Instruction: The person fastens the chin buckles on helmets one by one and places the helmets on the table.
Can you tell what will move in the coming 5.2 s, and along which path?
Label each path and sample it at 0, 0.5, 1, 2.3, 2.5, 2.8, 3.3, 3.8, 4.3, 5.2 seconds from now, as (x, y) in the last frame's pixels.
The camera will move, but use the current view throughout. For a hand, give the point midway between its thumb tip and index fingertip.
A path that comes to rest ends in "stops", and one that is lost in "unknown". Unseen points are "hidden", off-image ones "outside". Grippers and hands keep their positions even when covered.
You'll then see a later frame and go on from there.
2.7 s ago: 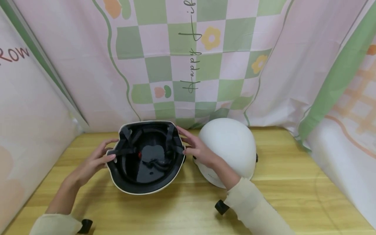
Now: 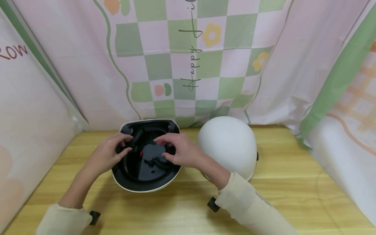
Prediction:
left hand: (139, 144) (142, 146) (144, 147) (147, 144) stops
right hand: (166, 148) (167, 153) (167, 154) (168, 155) (168, 155) (167, 155) (169, 154) (172, 157) (173, 157) (170, 156)

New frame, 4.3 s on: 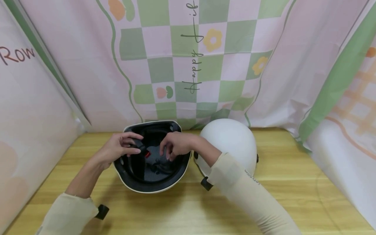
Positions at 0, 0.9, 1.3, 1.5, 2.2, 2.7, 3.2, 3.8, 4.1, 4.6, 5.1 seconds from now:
right hand: (174, 158) (171, 157) (171, 150) (170, 147) (171, 147) (178, 145) (178, 144) (170, 142) (169, 140) (169, 132) (174, 124)

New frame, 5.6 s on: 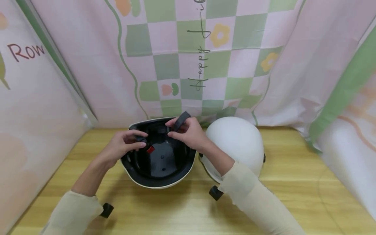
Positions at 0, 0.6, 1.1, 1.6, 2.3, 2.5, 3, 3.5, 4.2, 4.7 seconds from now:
right hand: (175, 129) (171, 139) (168, 141) (167, 139) (166, 138) (166, 138) (164, 138) (162, 139) (167, 140) (174, 144)

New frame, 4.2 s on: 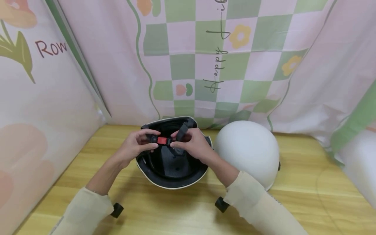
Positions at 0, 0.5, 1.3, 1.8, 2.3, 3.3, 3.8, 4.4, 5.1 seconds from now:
white helmet with black lining and red chin buckle: (173, 153) (174, 152) (174, 152) (174, 152) (173, 154) (173, 155) (171, 156) (168, 154) (162, 150)
left hand: (166, 140) (166, 141) (156, 139) (149, 137) (149, 140) (148, 143) (148, 141) (145, 140) (142, 132)
right hand: (179, 141) (186, 146) (195, 139) (206, 128) (206, 131) (211, 137) (211, 139) (208, 141) (204, 146)

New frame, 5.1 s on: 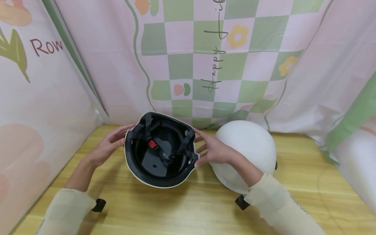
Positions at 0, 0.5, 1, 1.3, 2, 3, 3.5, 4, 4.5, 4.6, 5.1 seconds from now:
right hand: (202, 145) (199, 147) (197, 149) (197, 151) (196, 154) (194, 159) (192, 164) (190, 126) (174, 114) (171, 115) (174, 117)

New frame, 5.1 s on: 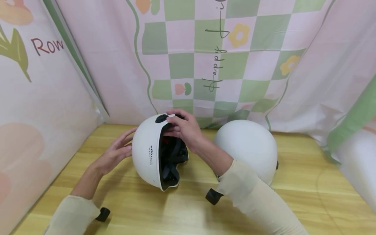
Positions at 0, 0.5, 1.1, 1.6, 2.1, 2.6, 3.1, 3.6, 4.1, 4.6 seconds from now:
white helmet with black lining and red chin buckle: (159, 151) (162, 148) (164, 146) (165, 146) (165, 147) (166, 149) (167, 151) (167, 152) (168, 155) (168, 155)
left hand: (143, 137) (147, 142) (147, 146) (147, 146) (146, 143) (145, 142) (146, 142) (147, 142) (150, 142) (152, 143)
right hand: (174, 116) (190, 115) (197, 118) (201, 122) (204, 129) (205, 137) (205, 146) (205, 147) (205, 144) (199, 139)

